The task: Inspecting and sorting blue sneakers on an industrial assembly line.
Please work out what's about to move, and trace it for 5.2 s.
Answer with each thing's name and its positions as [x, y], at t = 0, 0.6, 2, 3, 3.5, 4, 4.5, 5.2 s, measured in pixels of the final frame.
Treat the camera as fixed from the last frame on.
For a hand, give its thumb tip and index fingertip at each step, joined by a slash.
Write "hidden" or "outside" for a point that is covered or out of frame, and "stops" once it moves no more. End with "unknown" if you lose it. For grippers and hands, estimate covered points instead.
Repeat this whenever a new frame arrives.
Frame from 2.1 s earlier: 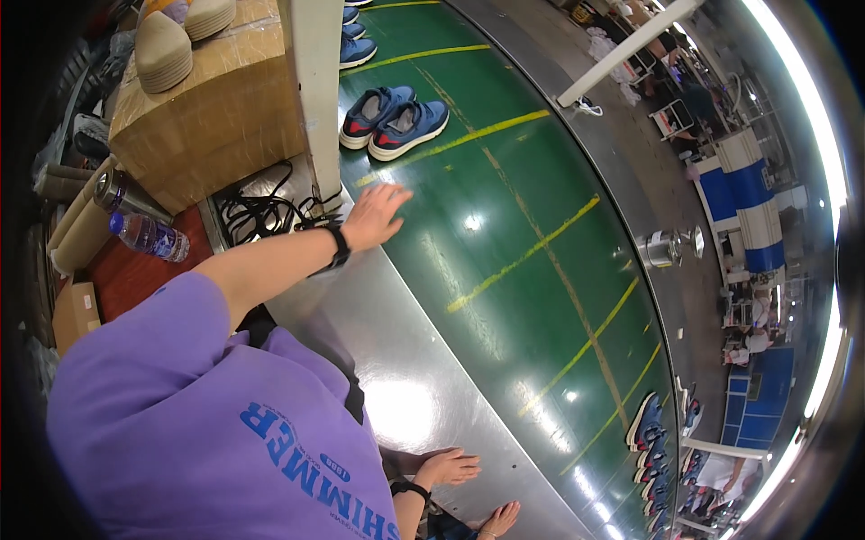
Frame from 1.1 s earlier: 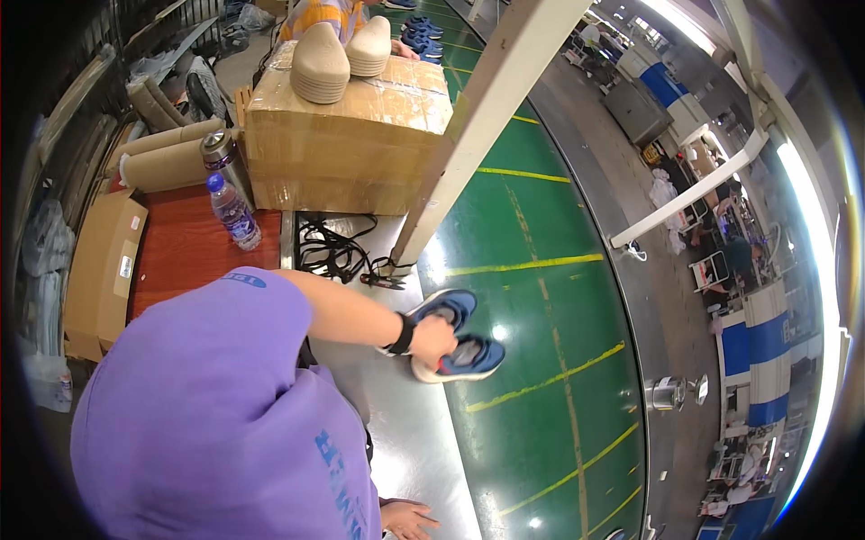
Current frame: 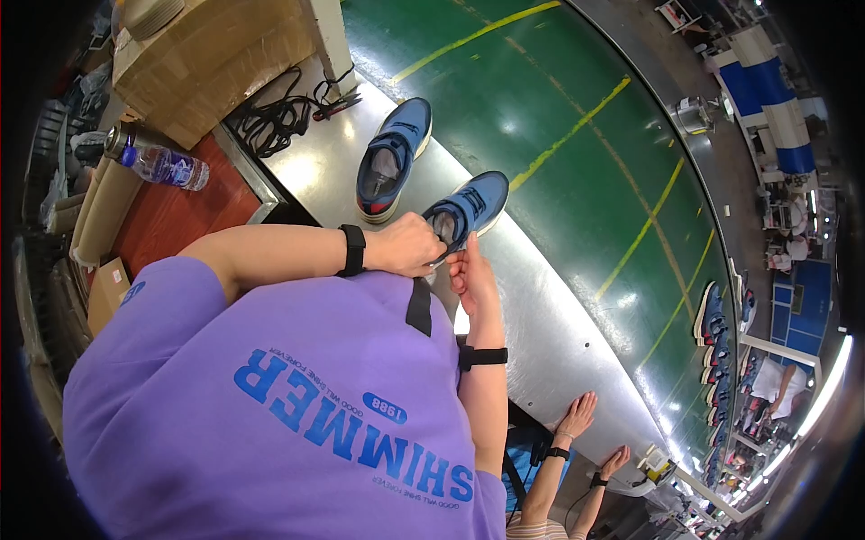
blue sneaker: [392, 158] [392, 158] [392, 149] [384, 135] [393, 173] [402, 180] [398, 178] [392, 175]
blue sneaker: [465, 213] [468, 221] [495, 236] [490, 225] stops
left hand: [425, 269]/[421, 253] [429, 273]/[419, 253] [376, 215]/[377, 194] [393, 167]/[404, 152] [410, 174]/[384, 194] [390, 122]/[389, 147] [425, 171]/[415, 189] [417, 192]/[401, 208]
right hand: [474, 235]/[450, 260] [498, 218]/[492, 232] [494, 265]/[499, 266] [369, 204]/[381, 193] [386, 230]/[403, 224] [395, 223]/[416, 228] [395, 228]/[413, 228] [400, 232]/[423, 242]

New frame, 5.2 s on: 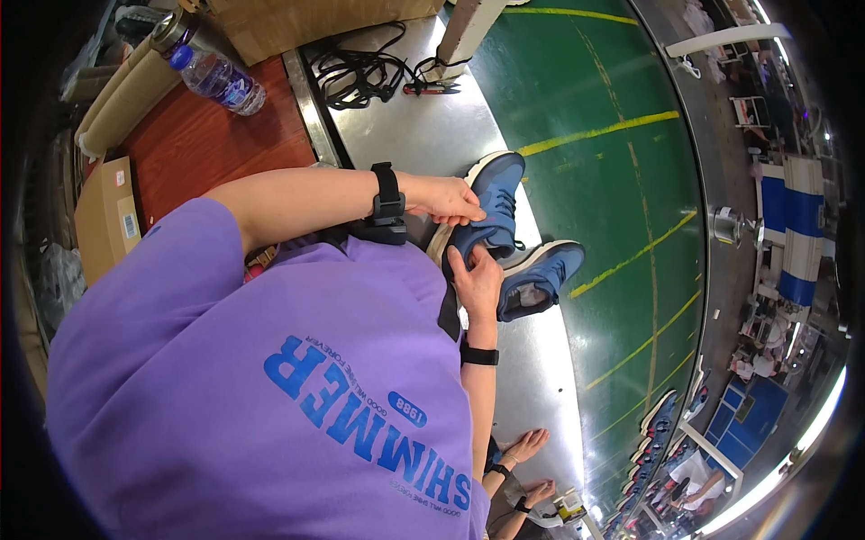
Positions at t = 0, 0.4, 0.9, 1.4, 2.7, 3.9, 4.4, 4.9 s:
blue sneaker: [484, 211] [486, 211] [485, 206] [520, 277] [553, 468] stops
blue sneaker: [539, 278] [539, 278] [539, 278] [553, 323] hidden [572, 479] stops
blue sneaker: hidden hidden hidden hidden outside [539, 86] [512, 185] [492, 191]
blue sneaker: hidden hidden hidden [517, 10] [517, 10] [543, 145] [516, 243] [517, 250]
left hand: [484, 218]/[462, 226] [482, 222]/[449, 223] [477, 210]/[450, 210] [479, 225]/[479, 219] [542, 79]/[550, 62] [520, 124]/[515, 112] [474, 242]/[462, 218] [465, 280]/[474, 262]
right hand: [452, 249]/[468, 265] [450, 248]/[466, 261] [447, 242]/[461, 249] [487, 288]/[496, 301] [519, 291]/[543, 296] [514, 288]/[541, 295] [523, 286]/[543, 288] [542, 262]/[524, 271]

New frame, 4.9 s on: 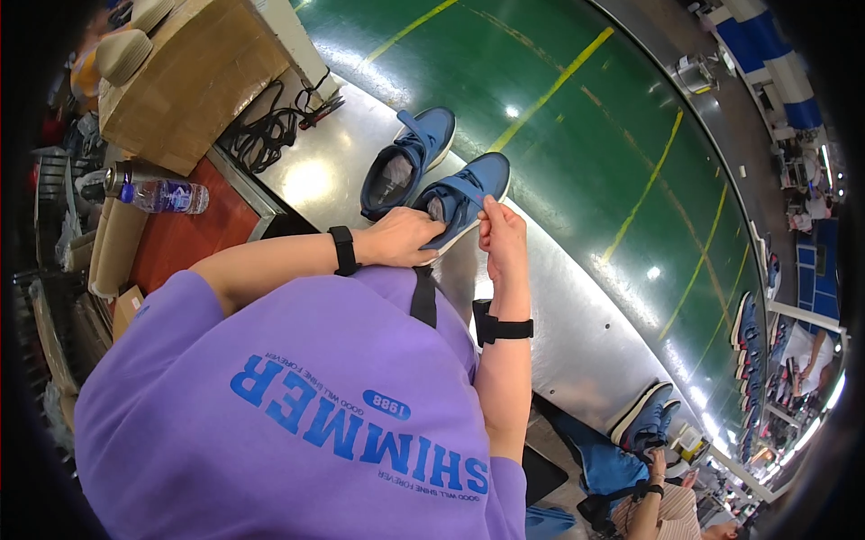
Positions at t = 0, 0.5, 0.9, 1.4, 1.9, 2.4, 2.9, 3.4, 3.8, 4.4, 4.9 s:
blue sneaker: [409, 161] [409, 161] [409, 161] [409, 161] [409, 161] [409, 161] [417, 156] [423, 147] [414, 148] [424, 171] [426, 181]
blue sneaker: [459, 198] [461, 199] [461, 196] [461, 195] [472, 202] [483, 211] [487, 229] [482, 219] stops
left hand: [432, 254]/[432, 233] [431, 253]/[428, 233] [444, 257]/[437, 242] [452, 222]/[476, 211] [452, 263]/[461, 257] [450, 259]/[467, 252] [391, 230]/[395, 210] [427, 168]/[436, 152] [411, 188]/[414, 183] [428, 123]/[407, 132] [421, 166]/[411, 186]
right hand: [491, 196]/[480, 215] [477, 211]/[466, 230] [470, 219]/[462, 245] [451, 235]/[483, 222] [460, 260]/[490, 231] [475, 259]/[493, 256] [490, 252]/[505, 269] [370, 210]/[390, 192] [375, 217]/[388, 208] [379, 217]/[402, 212] [402, 233]/[419, 234]

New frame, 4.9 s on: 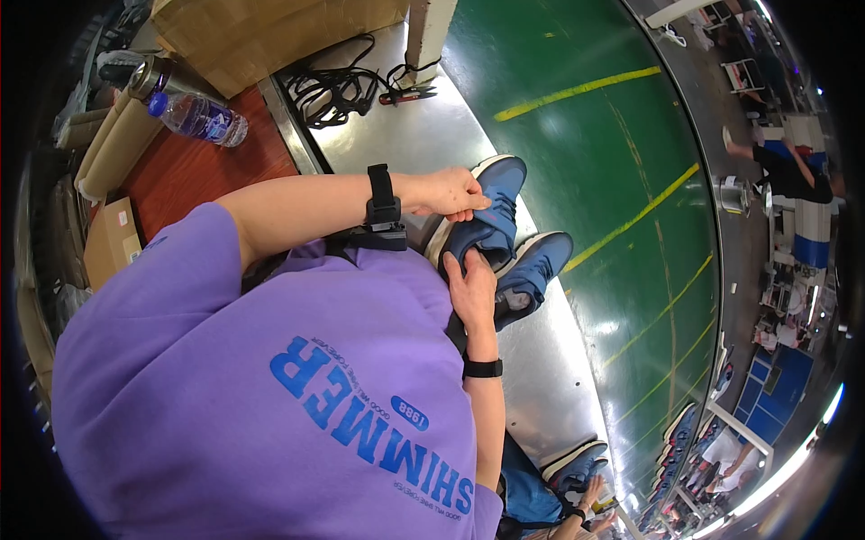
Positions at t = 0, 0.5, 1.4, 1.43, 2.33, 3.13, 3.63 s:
blue sneaker: [484, 212] [477, 207] [491, 237] [493, 238] [564, 401] [572, 418] [572, 418]
blue sneaker: [530, 277] [530, 277] [526, 282] [526, 282] [576, 425] [575, 438] [575, 438]
left hand: [491, 203]/[473, 216] [468, 214]/[444, 214] [455, 197]/[434, 209] [454, 194]/[433, 207] [442, 175]/[426, 185] [404, 157]/[395, 129] [399, 157]/[388, 129]
right hand: [447, 257]/[460, 261] [438, 247]/[454, 252] [446, 269]/[456, 276] [447, 270]/[457, 278] [538, 413]/[542, 419] unknown

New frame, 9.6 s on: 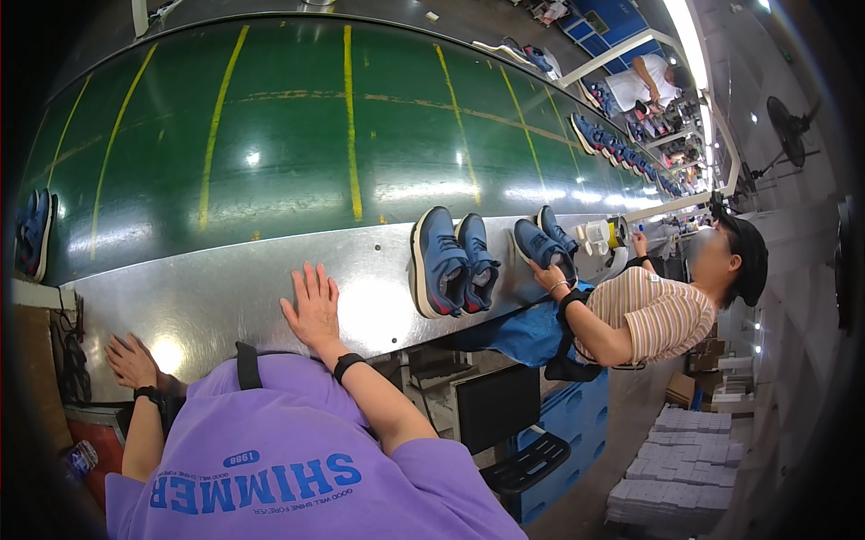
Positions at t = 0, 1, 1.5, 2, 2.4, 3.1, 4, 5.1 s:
blue sneaker: hidden hidden hidden hidden hidden [34, 212] [90, 278] [118, 298]
blue sneaker: [41, 234] [41, 234] [41, 234] [41, 234] [41, 234] [55, 223] [115, 286] [139, 305]
right hand: [286, 302]/[298, 272] [287, 302]/[298, 272] [293, 300]/[303, 271] [314, 294]/[325, 264] [281, 273]/[303, 246] [261, 276]/[286, 258] [253, 260]/[266, 233] [174, 251]/[183, 265]

